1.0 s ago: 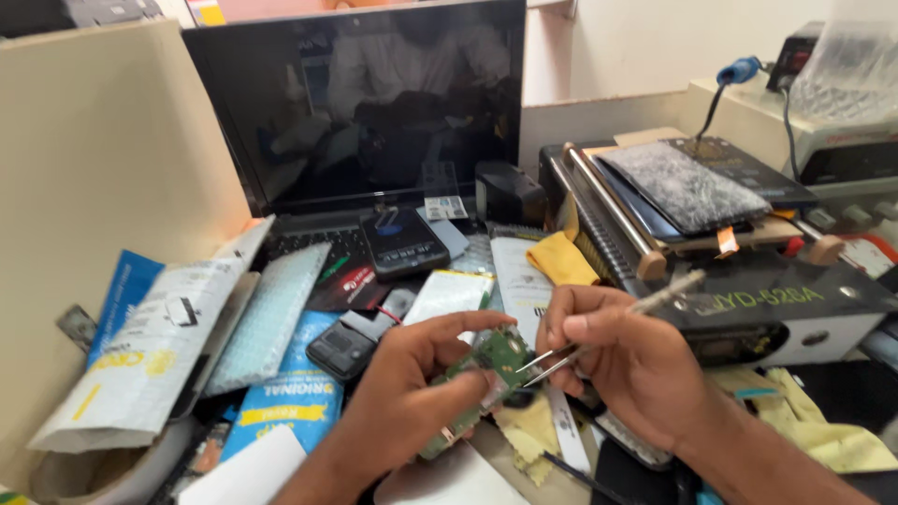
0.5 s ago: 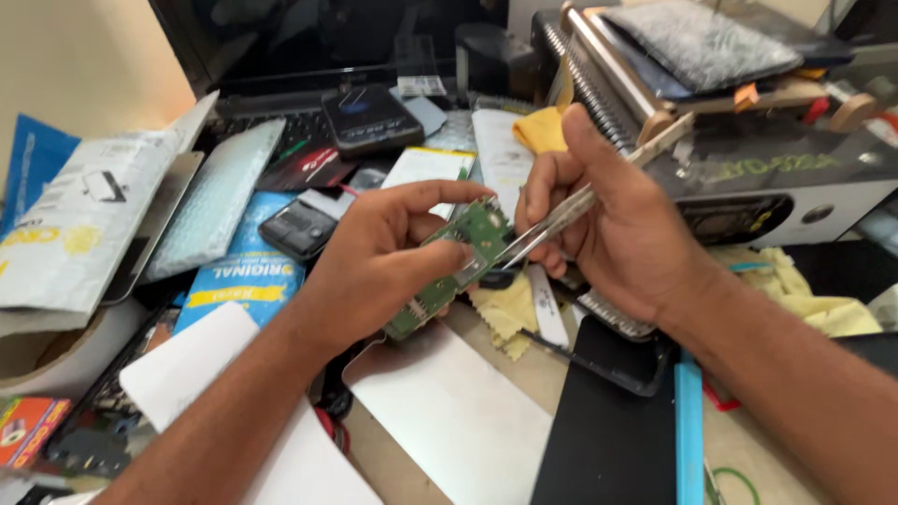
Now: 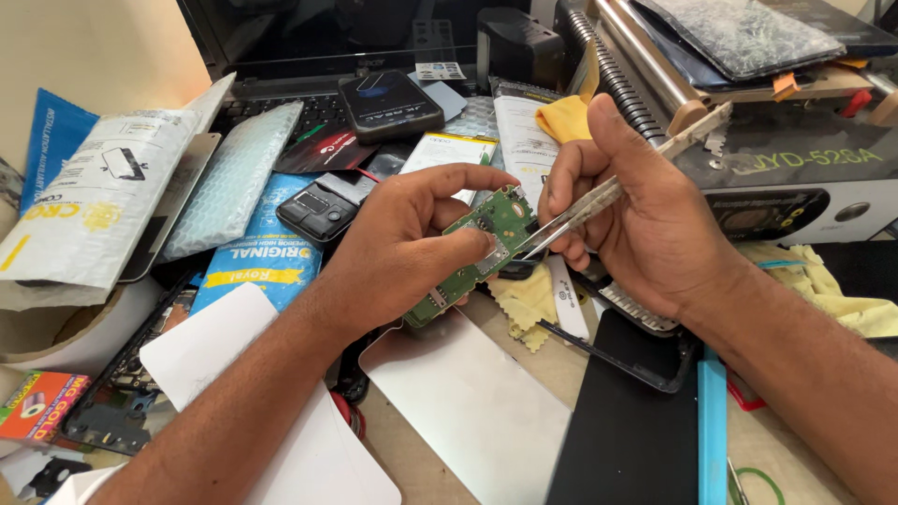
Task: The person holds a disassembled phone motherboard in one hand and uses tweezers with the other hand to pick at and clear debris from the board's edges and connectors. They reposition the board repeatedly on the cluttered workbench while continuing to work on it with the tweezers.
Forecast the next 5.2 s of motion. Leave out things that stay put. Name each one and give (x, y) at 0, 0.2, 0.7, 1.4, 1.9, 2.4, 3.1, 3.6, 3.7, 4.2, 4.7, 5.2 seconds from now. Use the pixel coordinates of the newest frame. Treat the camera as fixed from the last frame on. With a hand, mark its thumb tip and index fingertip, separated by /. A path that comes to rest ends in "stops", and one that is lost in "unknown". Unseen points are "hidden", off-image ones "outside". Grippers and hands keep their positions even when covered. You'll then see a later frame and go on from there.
metal tweezers: (623, 182) (624, 182) (626, 181) (619, 180) (611, 180) (613, 180) (607, 189) (608, 191) (606, 193) stops
right hand: (617, 99)/(565, 205) (619, 99)/(564, 206) (621, 97)/(565, 205) (625, 92)/(564, 200) (630, 91)/(562, 200) (634, 89)/(562, 200) (638, 100)/(562, 206) (640, 98)/(564, 207) (640, 99)/(562, 209) (639, 100)/(562, 210) (636, 110)/(561, 216) (634, 108)/(557, 215)

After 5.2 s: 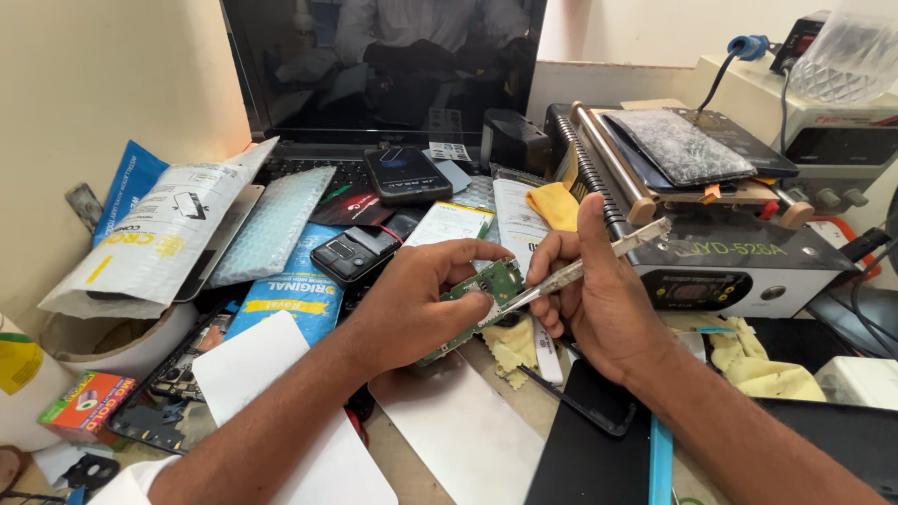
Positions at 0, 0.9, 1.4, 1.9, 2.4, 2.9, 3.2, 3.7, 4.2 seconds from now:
right hand: (603, 202)/(542, 280) (604, 199)/(547, 279) (602, 197)/(551, 278) (600, 196)/(551, 276) (598, 195)/(554, 279) (600, 193)/(555, 279) (600, 195)/(553, 281) (601, 220)/(556, 289) (596, 219)/(556, 287)

